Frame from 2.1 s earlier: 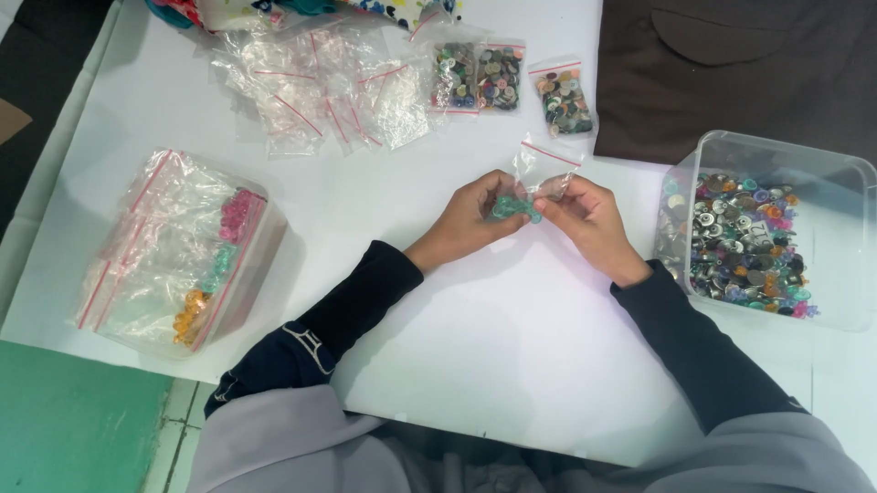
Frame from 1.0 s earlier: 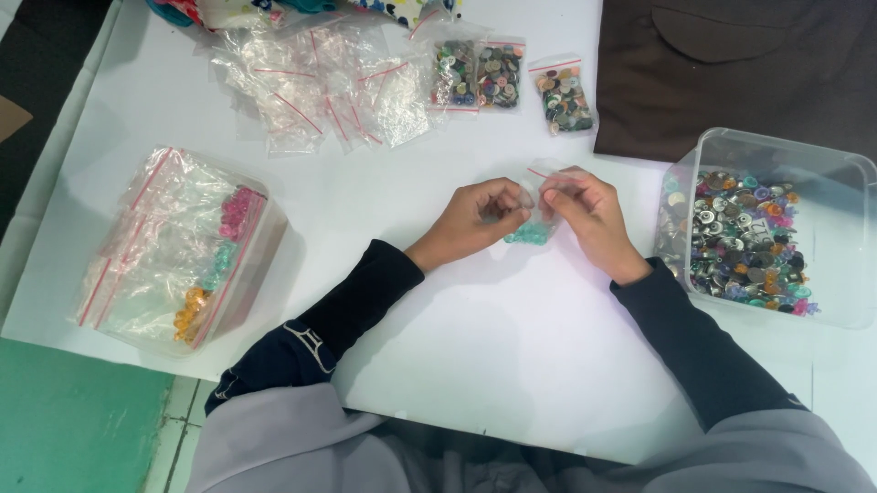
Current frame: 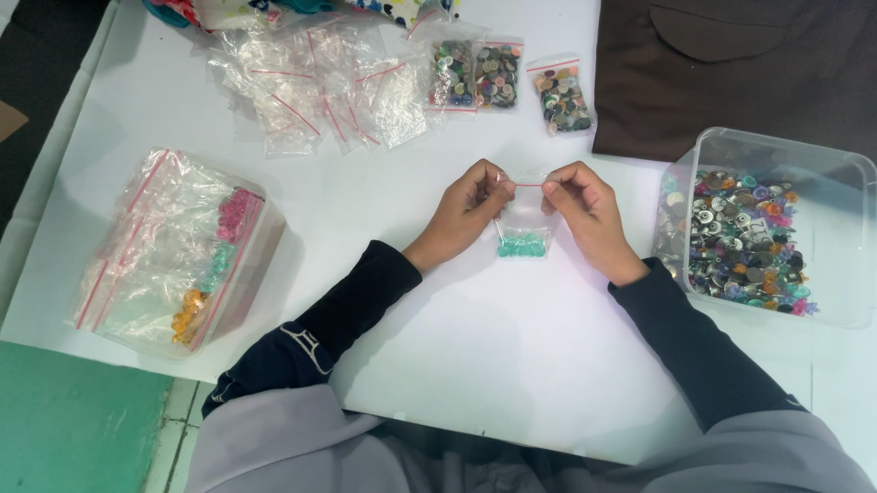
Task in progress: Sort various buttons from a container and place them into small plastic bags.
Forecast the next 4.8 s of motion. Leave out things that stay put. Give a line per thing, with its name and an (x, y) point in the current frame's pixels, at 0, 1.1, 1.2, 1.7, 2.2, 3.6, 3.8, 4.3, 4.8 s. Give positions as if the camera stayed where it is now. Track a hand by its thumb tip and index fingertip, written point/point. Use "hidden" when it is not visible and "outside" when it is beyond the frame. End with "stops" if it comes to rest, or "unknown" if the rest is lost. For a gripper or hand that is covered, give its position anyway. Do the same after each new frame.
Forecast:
small zip bag of teal buttons: (525, 218) (525, 227) (524, 227) (525, 225) (524, 218) (520, 213) (515, 206) (486, 198) (246, 217)
left hand: (509, 185)/(507, 190) (516, 196)/(520, 193) (515, 196)/(521, 193) (519, 199)/(518, 195) (507, 185)/(505, 191) (506, 181)/(504, 181) (500, 178)/(498, 178) (472, 225)/(464, 204) (288, 260)/(263, 292)
right hand: (550, 183)/(547, 189) (532, 196)/(533, 195) (532, 195)/(531, 194) (535, 193)/(533, 193) (548, 184)/(544, 189) (548, 188)/(543, 188) (518, 218)/(529, 183) (500, 207)/(495, 209) (313, 204)/(325, 192)

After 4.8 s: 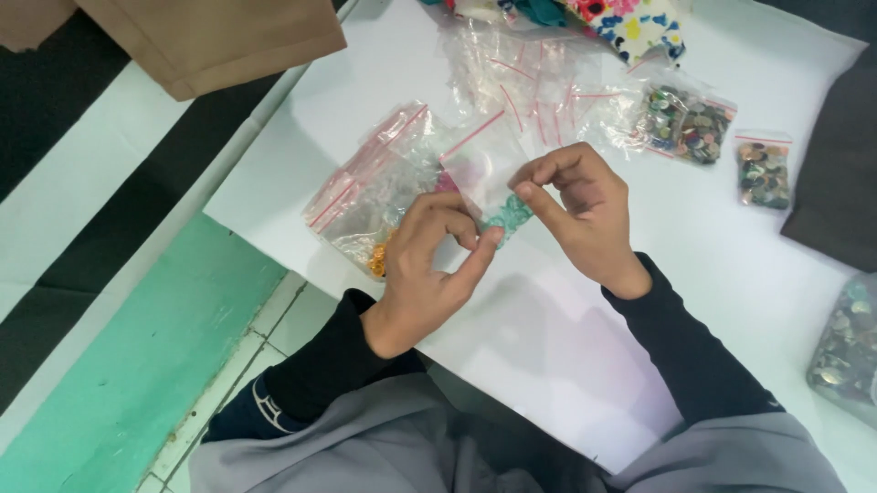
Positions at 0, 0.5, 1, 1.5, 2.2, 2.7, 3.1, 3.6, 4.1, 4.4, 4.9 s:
small zip bag of teal buttons: (489, 179) (446, 175) (404, 220) (379, 243) (380, 241) (366, 208) stops
left hand: (498, 228)/(468, 249) (444, 205)/(432, 194) (396, 263)/(385, 251) (375, 294)/(390, 296) (395, 286)/(409, 297) (547, 276)/(555, 273) (631, 294)/(652, 277) outside (813, 358)/(823, 333) (817, 346)/(823, 340) (831, 326)/(826, 346)
right hand: (519, 188)/(536, 181) (483, 176)/(472, 150) (437, 227)/(417, 201) (420, 258)/(406, 249) (429, 254)/(418, 243) (574, 234)/(562, 224) (665, 282)/(667, 265) outside (836, 378)/outside (845, 380)/(857, 337) outside

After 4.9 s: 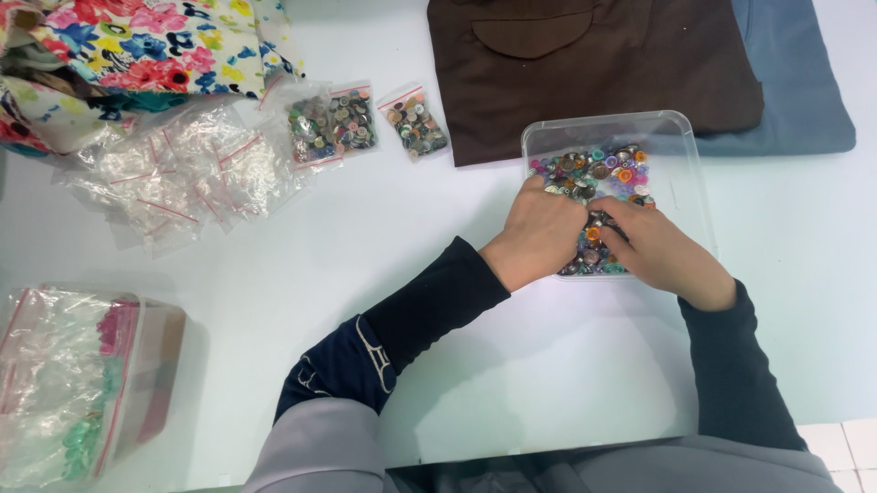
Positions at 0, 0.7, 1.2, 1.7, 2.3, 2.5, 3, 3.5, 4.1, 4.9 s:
dark round button: hidden hidden hidden hidden hidden hidden hidden (541, 173) (422, 214) (428, 222)
left hand: (557, 225)/(563, 244) (586, 213)/(572, 220) (568, 221)/(579, 216) (570, 241)/(574, 236) (581, 211)/(592, 196) (597, 211)/(597, 211) (591, 203)/(605, 199) (550, 187)/(554, 167) (423, 226)/(424, 210) (430, 234)/(432, 216)
right hand: (603, 231)/(588, 210) (608, 215)/(594, 197) (608, 216)/(599, 192) (592, 240)/(588, 226) (619, 208)/(600, 196) (610, 216)/(611, 196) (587, 240)/(580, 237) (603, 224)/(585, 227) (631, 201)/(617, 212) (439, 260)/(438, 251)

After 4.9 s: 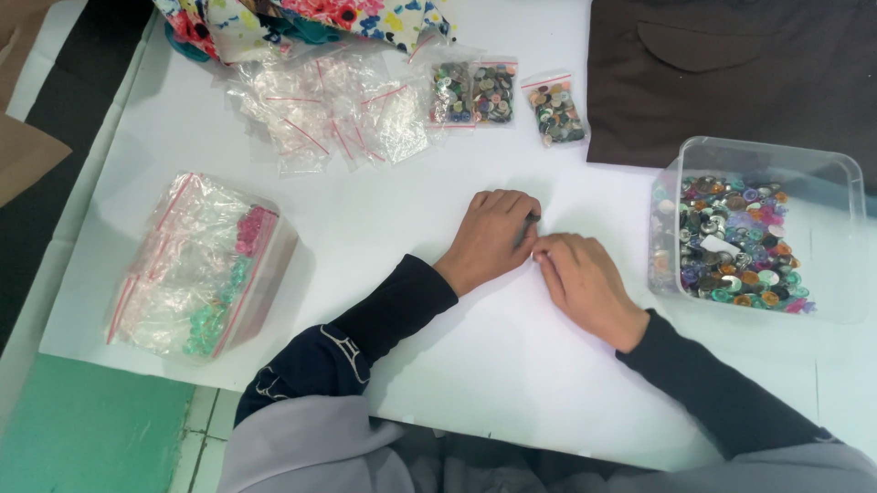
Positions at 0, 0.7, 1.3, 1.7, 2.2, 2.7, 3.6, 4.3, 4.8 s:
dark round button: (530, 218) (531, 223) (531, 222) (529, 223) (531, 220) (549, 221) stops
dark bronze round button: (536, 255) (565, 228) (563, 223) (564, 223) (579, 225) stops
left hand: (531, 230)/(538, 213) (529, 230)/(533, 220) (526, 230)/(532, 220) (526, 231)/(531, 222) (531, 233)/(532, 214) (720, 264)/(733, 239) (680, 245)/(676, 251) (699, 230)/(698, 246) (703, 233)/(693, 248)
right hand: (538, 258)/(538, 248) (574, 228)/(574, 227) (566, 230)/(569, 225) (566, 231)/(569, 225) (567, 235)/(577, 217) (734, 278)/(753, 215) (721, 248)/(715, 243) (737, 236)/(733, 245) (736, 232)/(734, 243)

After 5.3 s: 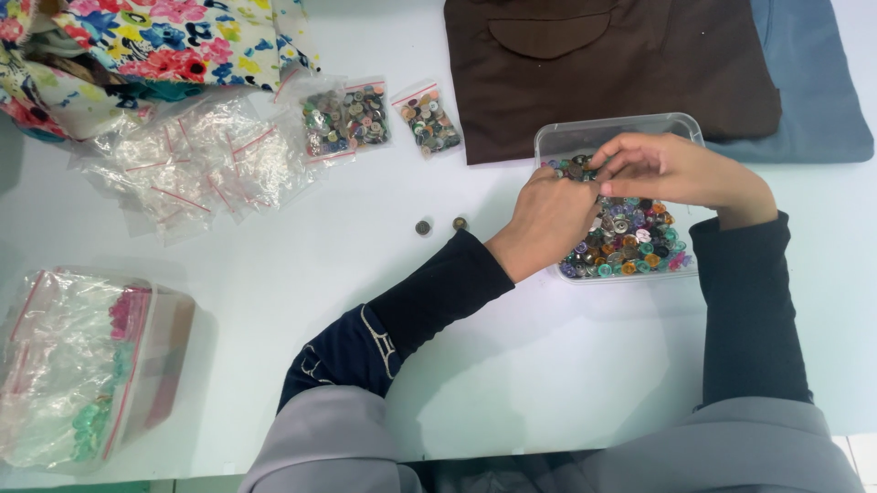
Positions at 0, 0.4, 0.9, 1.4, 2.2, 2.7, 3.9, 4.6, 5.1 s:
dark round metallic button: hidden hidden hidden hidden (414, 194) (412, 211) (372, 220) (370, 224) (365, 230)
dark round metallic button: hidden hidden hidden hidden (573, 140) (440, 275) (401, 218) (407, 219) (403, 226)
left hand: (592, 198)/(588, 205) (602, 202)/(592, 182) (608, 199)/(602, 194) (620, 190)/(609, 192) (423, 203)/(419, 186) (418, 218)/(413, 202) (380, 225)/(379, 219) (377, 231)/(377, 218) (375, 230)/(368, 204)
right hand: (605, 190)/(591, 174) (604, 188)/(602, 182) (608, 203)/(616, 204) (609, 194)/(623, 204) (573, 156)/(569, 134) (442, 281)/(438, 269) (398, 222)/(407, 218) (404, 227)/(406, 216) (415, 242)/(414, 223)

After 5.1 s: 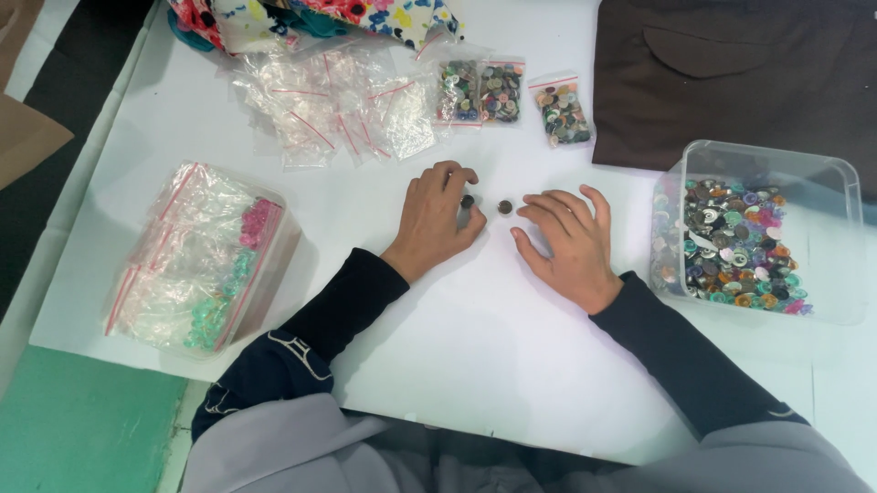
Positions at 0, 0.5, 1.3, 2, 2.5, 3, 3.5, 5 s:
left hand: (473, 208)/(472, 180) (669, 210)/(685, 173) (685, 262)/(687, 246) (691, 203)/(698, 206) (702, 210)/(722, 195) (682, 220)/(695, 202) (681, 219)/(681, 212) (588, 226)/(597, 221)
right hand: (513, 229)/(518, 211) (682, 228)/(682, 191) (699, 270)/(699, 220) (709, 229)/(716, 216) (682, 243)/(701, 223) (692, 243)/(697, 232) (686, 236)/(696, 226) (765, 183)/(760, 169)

